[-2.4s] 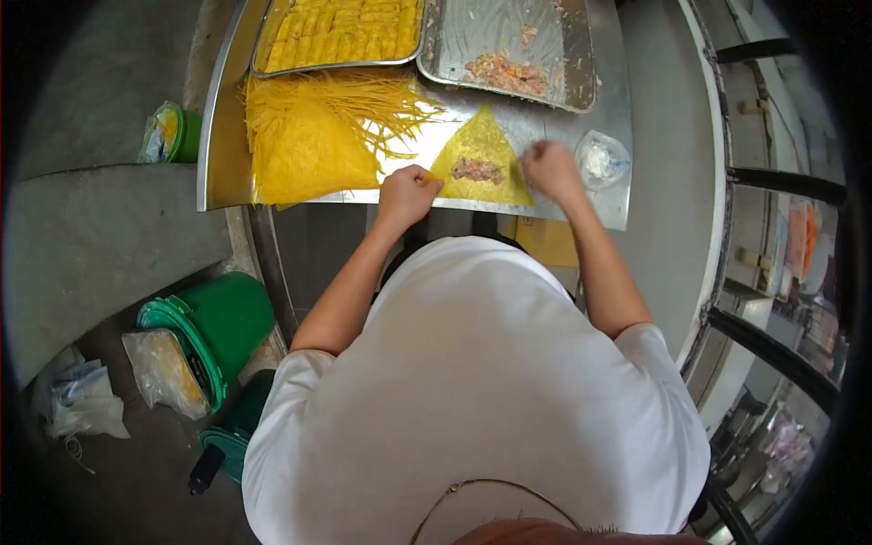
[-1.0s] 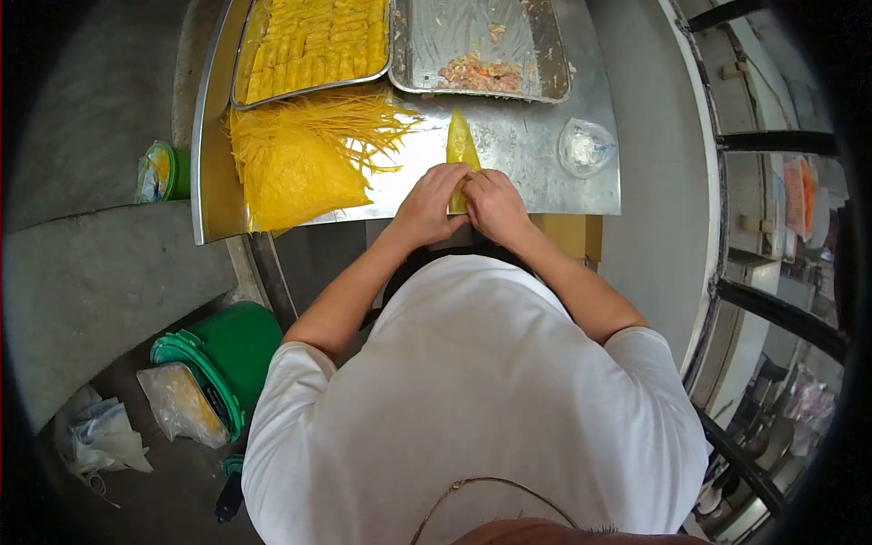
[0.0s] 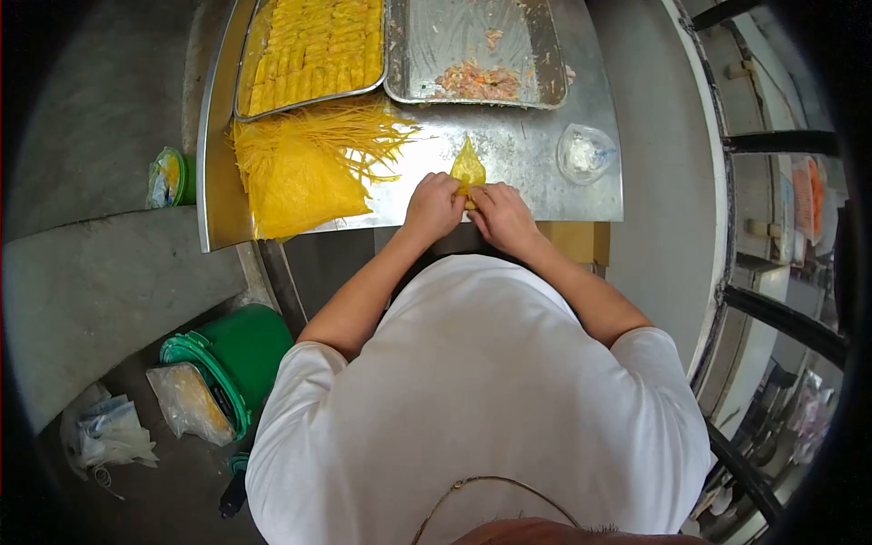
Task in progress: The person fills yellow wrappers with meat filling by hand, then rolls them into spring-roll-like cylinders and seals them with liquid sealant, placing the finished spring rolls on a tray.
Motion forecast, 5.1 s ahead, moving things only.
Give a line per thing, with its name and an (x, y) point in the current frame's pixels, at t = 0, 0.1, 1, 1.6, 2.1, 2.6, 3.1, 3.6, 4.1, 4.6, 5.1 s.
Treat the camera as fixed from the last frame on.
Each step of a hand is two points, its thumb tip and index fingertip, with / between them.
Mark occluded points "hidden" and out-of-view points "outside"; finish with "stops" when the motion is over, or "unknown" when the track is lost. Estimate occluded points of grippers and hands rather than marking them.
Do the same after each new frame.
yellow spring roll wrapper with filling: (467, 174) (467, 177) (467, 169) (472, 172) (475, 184) (474, 184) (469, 171) (470, 162) (462, 157) (416, 119) (319, 58)
left hand: (460, 198)/(459, 186) (464, 206)/(464, 191) (463, 183)/(462, 172) (468, 188)/(469, 169) (468, 200)/(470, 181) (468, 201)/(468, 183) (467, 183)/(466, 168) (466, 170)/(467, 154) (440, 150)/(439, 130) (327, 183)/(313, 168) (328, 184)/(316, 173)
right hand: (475, 210)/(472, 192) (474, 208)/(473, 192) (476, 188)/(475, 176) (586, 169)/(585, 147) (591, 171)/(577, 138) (509, 160)/(477, 145) (479, 185)/(474, 168) (476, 172)/(474, 150) (478, 161)/(471, 126) (415, 128)/(414, 103) (305, 51)/(315, 37)

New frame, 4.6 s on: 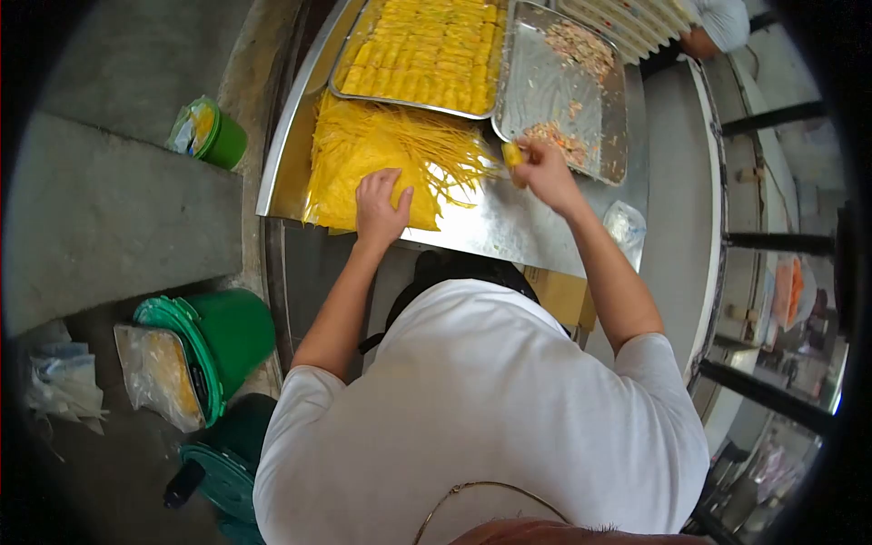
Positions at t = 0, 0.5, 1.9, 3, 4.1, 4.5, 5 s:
yellow spring roll wrapper with filling: (514, 161) (423, 67) hidden hidden hidden hidden hidden
portion of meat filling: hidden hidden hidden hidden (579, 140) (512, 231) (522, 226)
left hand: (409, 189)/(399, 170) (409, 191)/(401, 176) (359, 173)/(335, 155) (515, 216)/(503, 188) (501, 225)/(489, 195) (494, 223)/(494, 200) (493, 224)/(493, 209)
right hand: (513, 168)/(513, 146) (415, 55)/(423, 46) (516, 228)/(512, 218) (574, 104)/(572, 98) (574, 137)/(574, 145) (522, 231)/(518, 227) (563, 208)/(559, 203)

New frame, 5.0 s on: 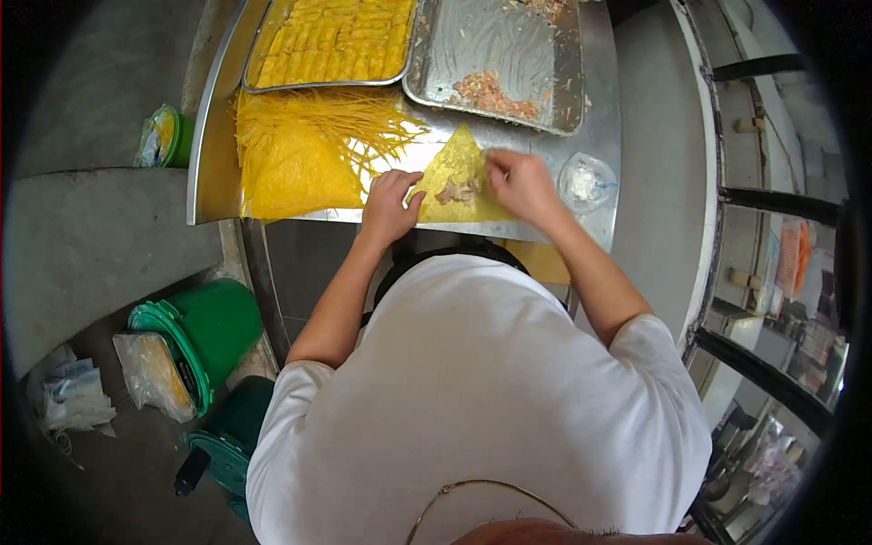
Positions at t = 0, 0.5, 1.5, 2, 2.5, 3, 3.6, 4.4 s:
right hand: (494, 169)/(490, 163) (518, 112)/(516, 115) (435, 90)/(431, 95) (456, 92)/(450, 92) (463, 170)/(454, 174) (465, 197)/(466, 191) (471, 202)/(473, 182) (458, 192)/(462, 187)

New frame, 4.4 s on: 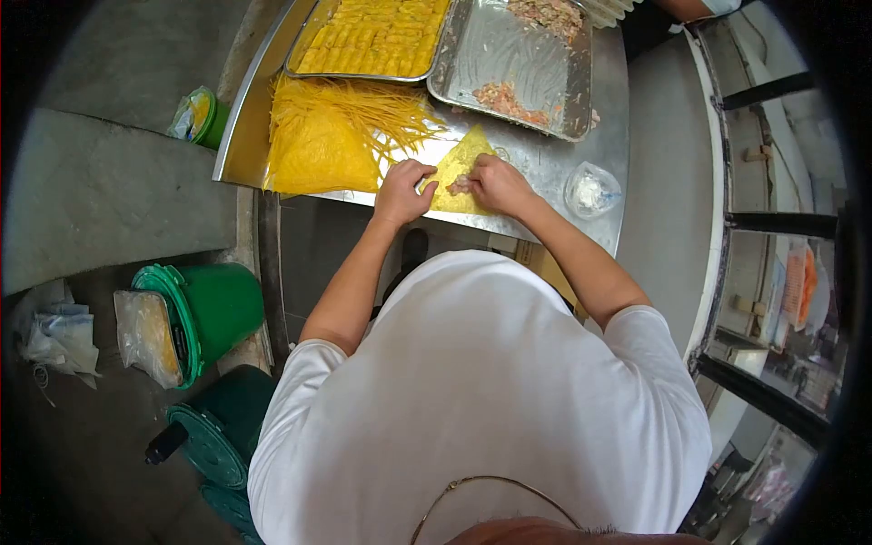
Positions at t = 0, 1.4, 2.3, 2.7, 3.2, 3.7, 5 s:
right hand: (469, 186)/(473, 182) (488, 187)/(478, 177) (470, 170)/(463, 166) (475, 181)/(471, 177) (473, 173)/(471, 171) (484, 170)/(483, 167) (540, 130)/(545, 118)

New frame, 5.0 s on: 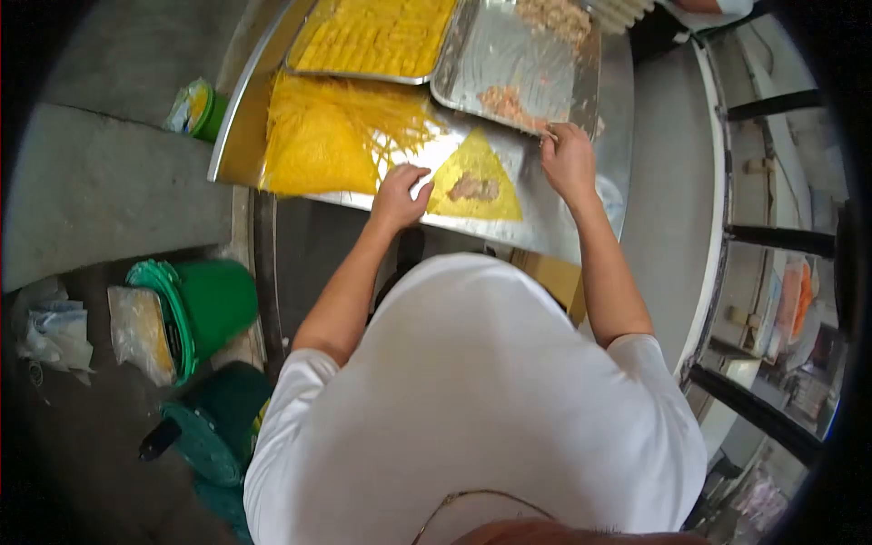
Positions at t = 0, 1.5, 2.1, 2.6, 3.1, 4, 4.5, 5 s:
yellow spring roll wrapper: (474, 184) (475, 173) (477, 193) (479, 204) (482, 199) (486, 195) (486, 202) (486, 203)
left hand: (430, 184)/(426, 174) (468, 220)/(470, 185) (453, 233)/(482, 190) (466, 216)/(474, 208) (469, 217)/(476, 202) (475, 205)/(481, 189) (476, 214)/(481, 197) (475, 215)/(480, 198)
right hand: (545, 138)/(550, 126) (477, 204)/(478, 193) (495, 232)/(493, 188) (488, 223)/(487, 208) (481, 220)/(485, 211) (541, 203)/(549, 182) (598, 214)/(594, 187) (511, 204)/(487, 182)

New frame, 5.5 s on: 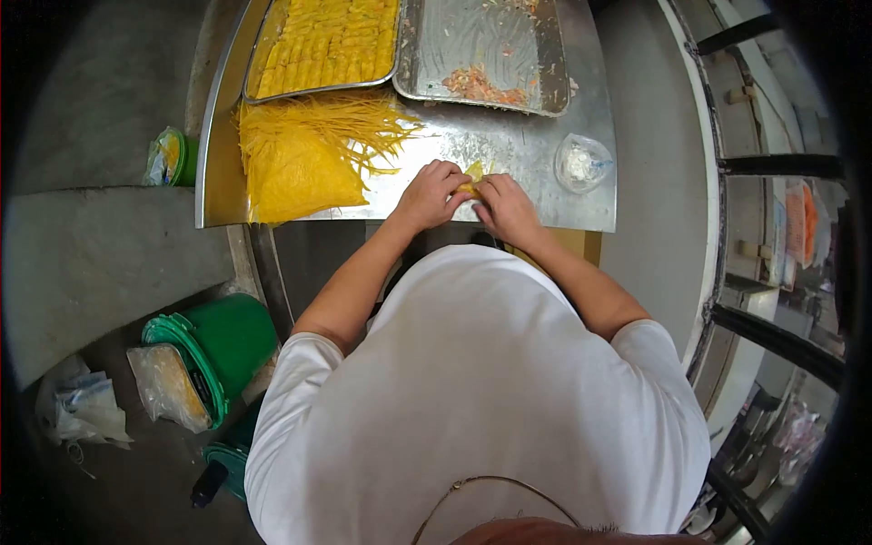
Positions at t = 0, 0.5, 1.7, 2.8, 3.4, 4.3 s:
yellow spring roll wrapper: (471, 184) (474, 171) (420, 180) (351, 41) (338, 46) hidden
left hand: (469, 197)/(468, 180) (469, 178)/(472, 158) (415, 185)/(419, 183) (191, 146)/(184, 143) (196, 156)/(184, 156) (195, 155)/(187, 153)
right hand: (478, 206)/(475, 186) (484, 181)/(483, 166) (429, 192)/(423, 169) (342, 34)/(353, 38) (331, 42)/(342, 46) (285, 93)/(292, 84)

